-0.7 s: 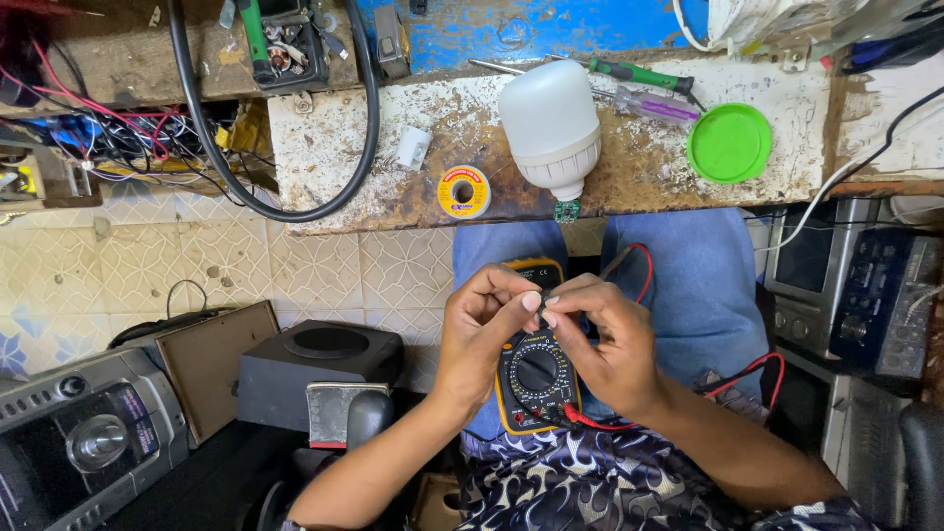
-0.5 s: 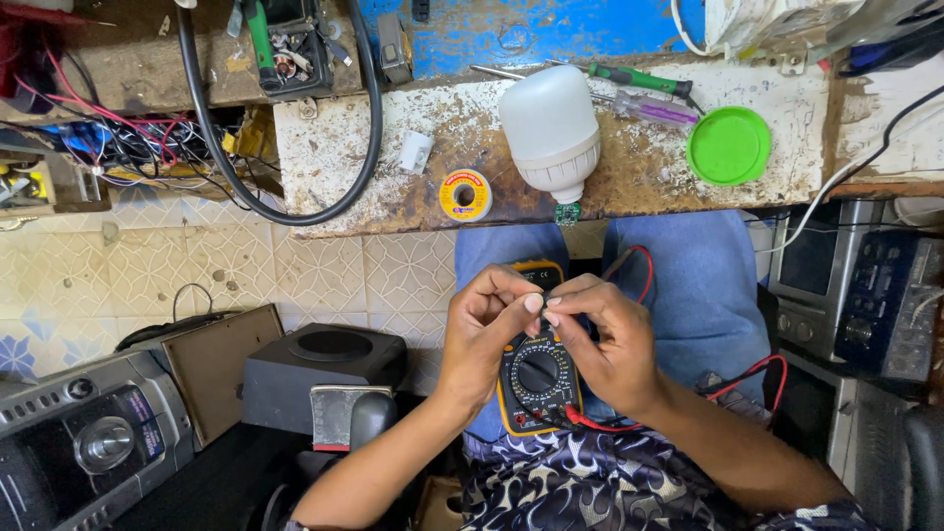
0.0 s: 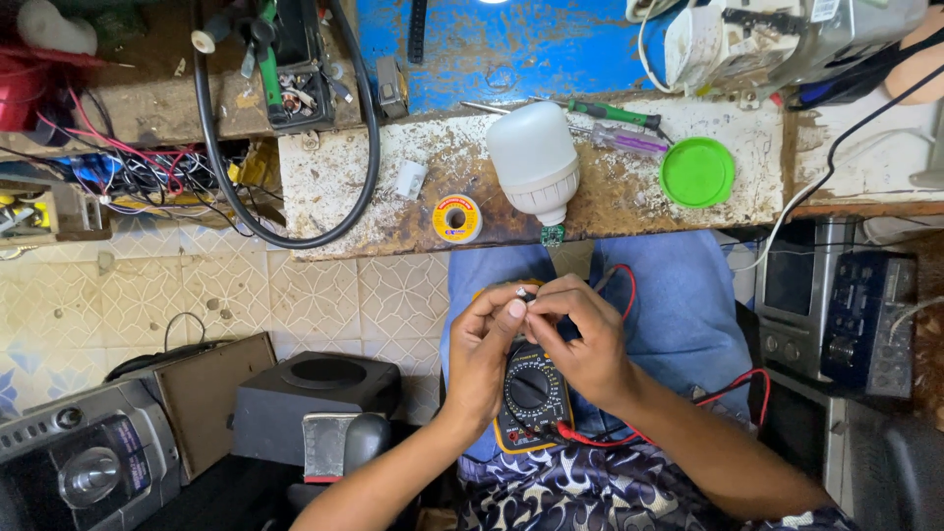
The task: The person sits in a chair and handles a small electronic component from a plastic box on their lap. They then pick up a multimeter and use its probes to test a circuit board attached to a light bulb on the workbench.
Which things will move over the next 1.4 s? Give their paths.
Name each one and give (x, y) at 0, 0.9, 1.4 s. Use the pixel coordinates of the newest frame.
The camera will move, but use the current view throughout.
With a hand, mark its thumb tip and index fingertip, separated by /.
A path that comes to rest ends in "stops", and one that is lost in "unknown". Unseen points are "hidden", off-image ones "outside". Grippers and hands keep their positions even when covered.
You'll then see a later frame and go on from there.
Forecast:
left hand: (517, 298)/(531, 286) (438, 269)/(453, 273) (439, 259)/(450, 267)
right hand: (526, 309)/(525, 304) (544, 300)/(537, 295) (545, 307)/(535, 308)

